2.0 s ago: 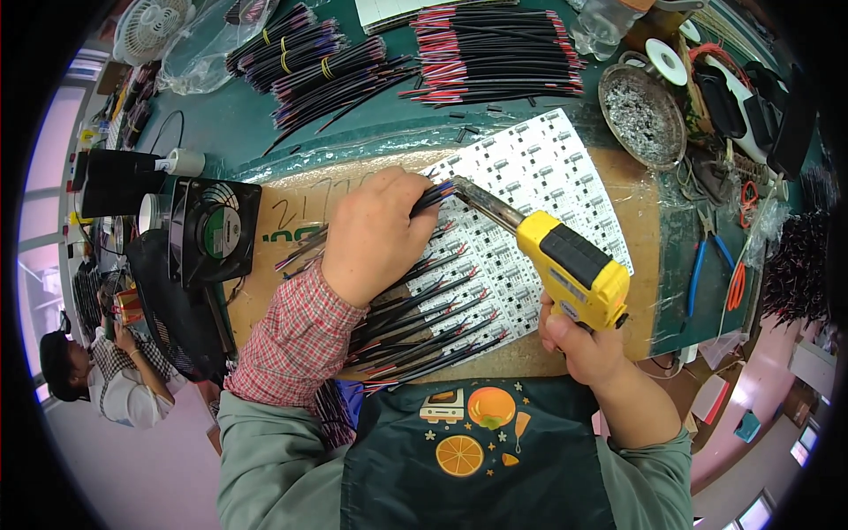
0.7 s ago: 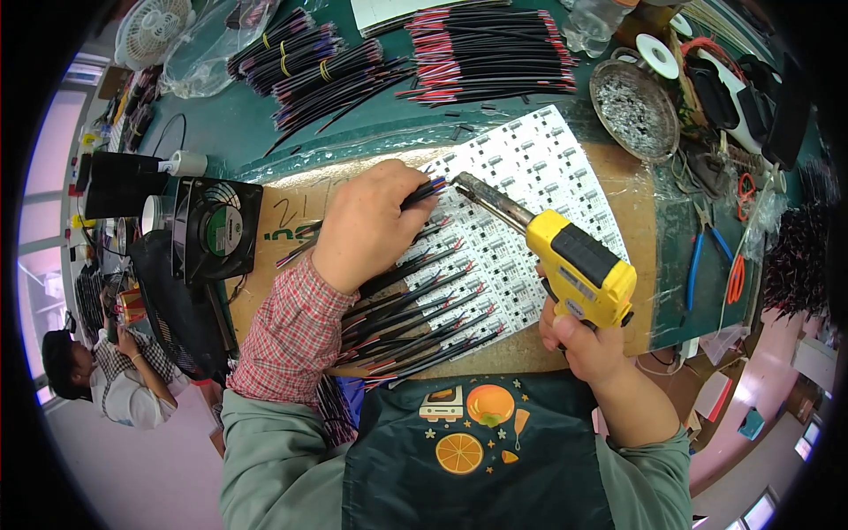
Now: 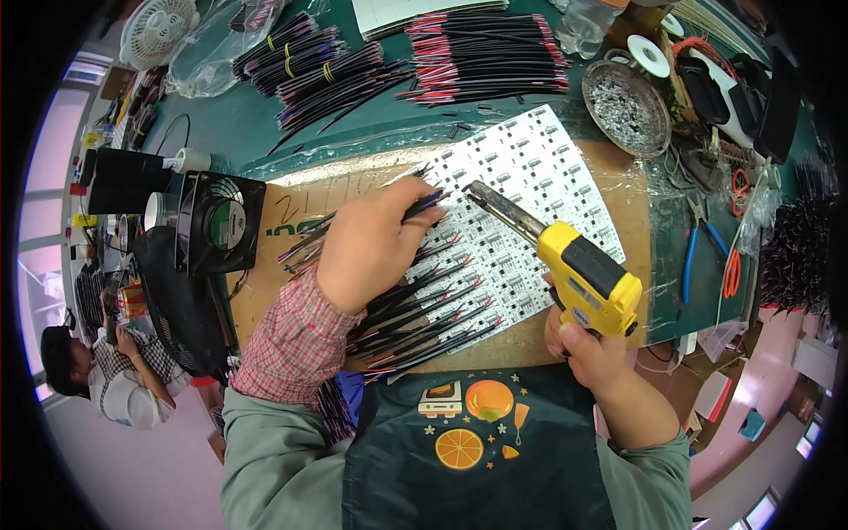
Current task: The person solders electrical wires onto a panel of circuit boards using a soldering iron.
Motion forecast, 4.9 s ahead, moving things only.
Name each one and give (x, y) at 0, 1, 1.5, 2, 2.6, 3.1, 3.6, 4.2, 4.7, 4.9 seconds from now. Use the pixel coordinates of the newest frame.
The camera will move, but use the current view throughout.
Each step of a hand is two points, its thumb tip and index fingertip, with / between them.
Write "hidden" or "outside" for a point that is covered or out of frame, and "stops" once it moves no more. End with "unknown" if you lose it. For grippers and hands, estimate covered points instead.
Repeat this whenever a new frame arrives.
yellow soldering gun: (579, 270) (561, 272) (573, 291) (576, 295) (577, 304) (575, 305) (588, 290) (579, 285) (568, 279) (567, 278)
bunch of black wires with blue-purple tips: (419, 207) (425, 211) (422, 236) (426, 253) (432, 261) (440, 269) (437, 256) (428, 216) stops
left hand: (433, 215)/(427, 200) (433, 217)/(426, 203) (424, 238)/(430, 215) (415, 251)/(440, 225) (410, 260)/(446, 235) (413, 260)/(447, 233) (415, 262)/(444, 232) (435, 222)/(433, 207) stops
right hand: (557, 331)/(550, 277) (545, 336)/(542, 311) (550, 352)/(549, 315) (551, 356)/(551, 323) (552, 362)/(552, 334) (550, 363)/(550, 337) (562, 353)/(556, 295) (558, 350)/(555, 291) (550, 343)/(546, 309) (546, 342)/(545, 310)

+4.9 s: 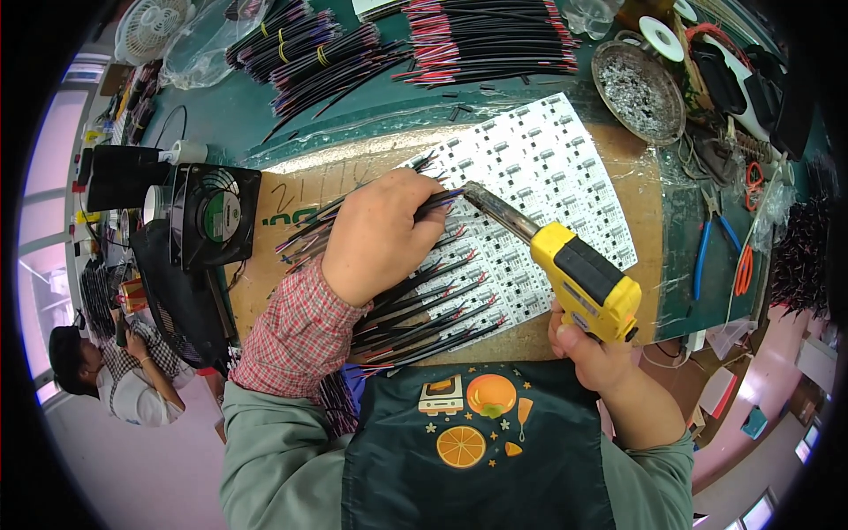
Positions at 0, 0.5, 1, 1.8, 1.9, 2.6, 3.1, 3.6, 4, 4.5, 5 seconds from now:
yellow soldering gun: (575, 270) (585, 277) (582, 278) (614, 288) (614, 290) (592, 300) (599, 303) (594, 304) (599, 305) (600, 306) (614, 302)
bunch of black wires with blue-purple tips: (431, 203) (432, 201) (430, 202) (421, 178) (408, 186) (444, 220) (444, 220) (442, 216) (442, 215) (442, 216) (429, 204)
left hand: (441, 209)/(435, 195) (443, 208)/(435, 195) (444, 208)/(438, 195) (428, 189)/(425, 171) (422, 190)/(422, 169) (452, 230)/(440, 217) (452, 229)/(439, 216) (450, 230)/(440, 218) (448, 231)/(440, 218) (450, 231)/(442, 218) (446, 210)/(437, 199)
right hand: (552, 336)/(551, 303) (560, 345)/(559, 288) (559, 344)/(557, 306) (587, 356)/(578, 286) (587, 357)/(578, 288) (562, 360)/(561, 330) (568, 364)/(568, 342) (566, 366)/(566, 318) (568, 365)/(564, 330) (570, 364)/(565, 336) (588, 369)/(581, 300)

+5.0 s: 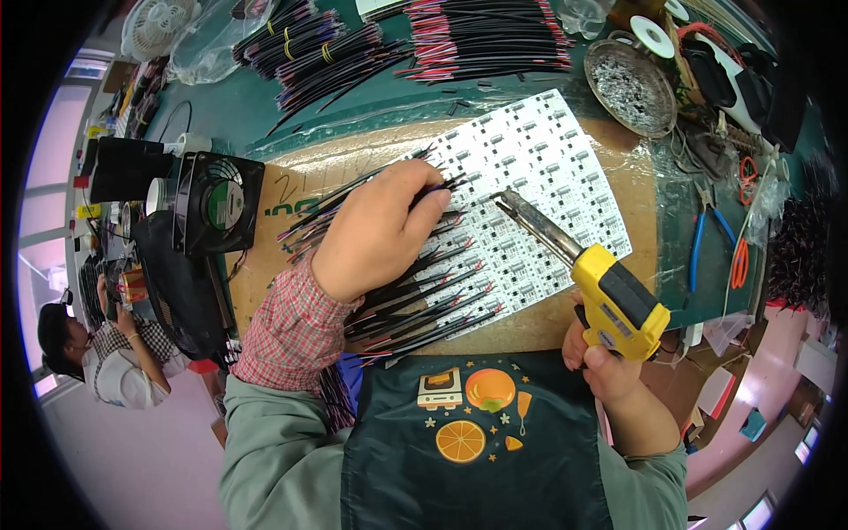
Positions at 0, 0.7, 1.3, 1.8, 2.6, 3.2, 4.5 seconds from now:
yellow soldering gun: (611, 291) (595, 315) (591, 310) (601, 316) (605, 316) (611, 336) (601, 342)
bunch of black wires with blue-purple tips: (429, 192) (452, 234) (451, 233) (448, 233) (450, 234) (468, 257) (457, 264)
left hand: (445, 198)/(437, 188) (462, 244)/(452, 229) (464, 241)/(449, 229) (463, 241)/(449, 231) (466, 243)/(451, 233) (454, 264)/(463, 239) (469, 264)/(467, 256)
right hand: (586, 356)/(577, 291) (567, 369)/(567, 346) (566, 365)/(565, 336) (574, 372)/(574, 345) (575, 375)/(572, 322) (580, 384)/(580, 368) (569, 388)/(573, 367)

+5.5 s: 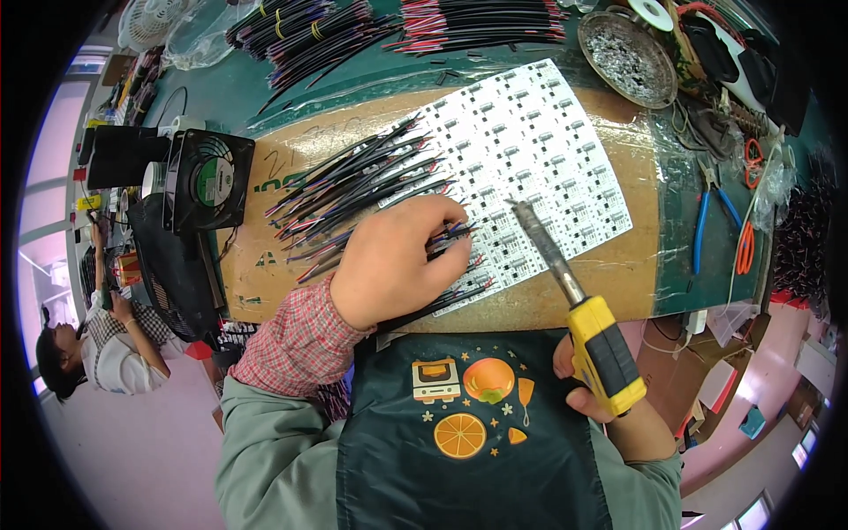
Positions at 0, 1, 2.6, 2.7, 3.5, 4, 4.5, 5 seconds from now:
yellow soldering gun: (600, 342) (602, 349) (601, 349) (602, 349) (615, 356) (604, 362) (600, 360) (604, 366)
bunch of black wires with blue-purple tips: (441, 240) (461, 268) (460, 256) (460, 256) hidden hidden hidden hidden
left hand: (458, 243)/(457, 228) (469, 264)/(468, 257) (471, 261)/(467, 255) (471, 262)/(467, 256) (469, 295)/(486, 273) (480, 287)/(482, 281) stops
right hand: (558, 401)/(566, 357) (570, 392)/(579, 384) (568, 393)/(575, 384) (569, 394)/(576, 384) (582, 398)/(585, 381) (574, 402)/(585, 398) (571, 400)/(583, 396) (575, 406)/(588, 402)

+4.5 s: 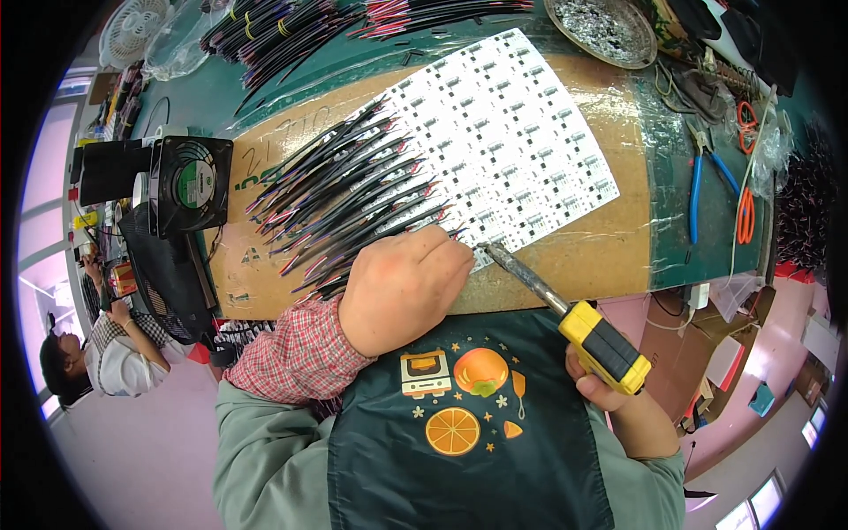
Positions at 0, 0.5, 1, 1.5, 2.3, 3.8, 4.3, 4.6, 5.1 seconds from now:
yellow soldering gun: (596, 339) (601, 345) (597, 344) (645, 306) (661, 225) (648, 209) (646, 205) (641, 202) (638, 201)
white circuit board panel: (474, 154) (474, 154) (474, 154) (474, 154) (437, 177) (430, 170) stops
left hand: (461, 267)/(460, 262) (461, 267)/(460, 262) (465, 271)/(461, 266) (459, 274)/(454, 259) (391, 249)/(379, 173) (332, 40)/(325, 24) (457, 12)/outside (461, 11)/outside outside
right hand: (568, 382)/(581, 378) (572, 389)/(586, 383) (570, 387)/(582, 380) (607, 367)/(601, 308) (636, 287)/(610, 213) (629, 271)/(600, 204) (623, 268)/(599, 200) (615, 266)/(601, 196) (609, 265)/(602, 196)

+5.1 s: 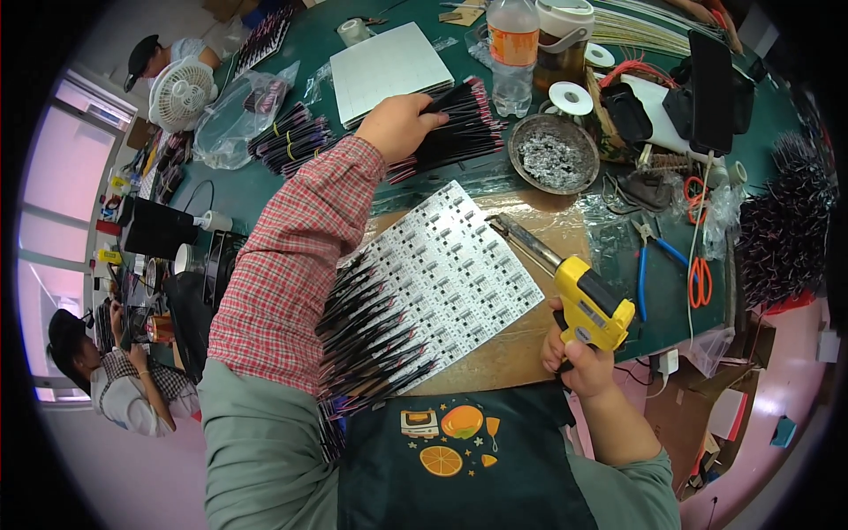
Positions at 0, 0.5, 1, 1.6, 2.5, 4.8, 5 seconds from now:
yellow soldering gun: (587, 297) (591, 295) (592, 296) (601, 286) (440, 104) (778, 236) (560, 225)
bunch of black wires with red tips: (444, 106) (408, 72) (380, 101) (362, 140) (328, 178) (375, 238) (381, 239)
left hand: (444, 118)/(429, 118) (414, 84)/(406, 95) (395, 115)/(387, 129) (383, 136)/(380, 142) (346, 155)/(359, 171) (387, 244)/(376, 245) (385, 246)/(375, 248)
right hand: (563, 351)/(559, 297) (565, 349)/(560, 296) (572, 346)/(557, 297) (581, 333)/(563, 288) (423, 132)/(414, 119) (741, 230)/(720, 180) (545, 289)/(542, 240)

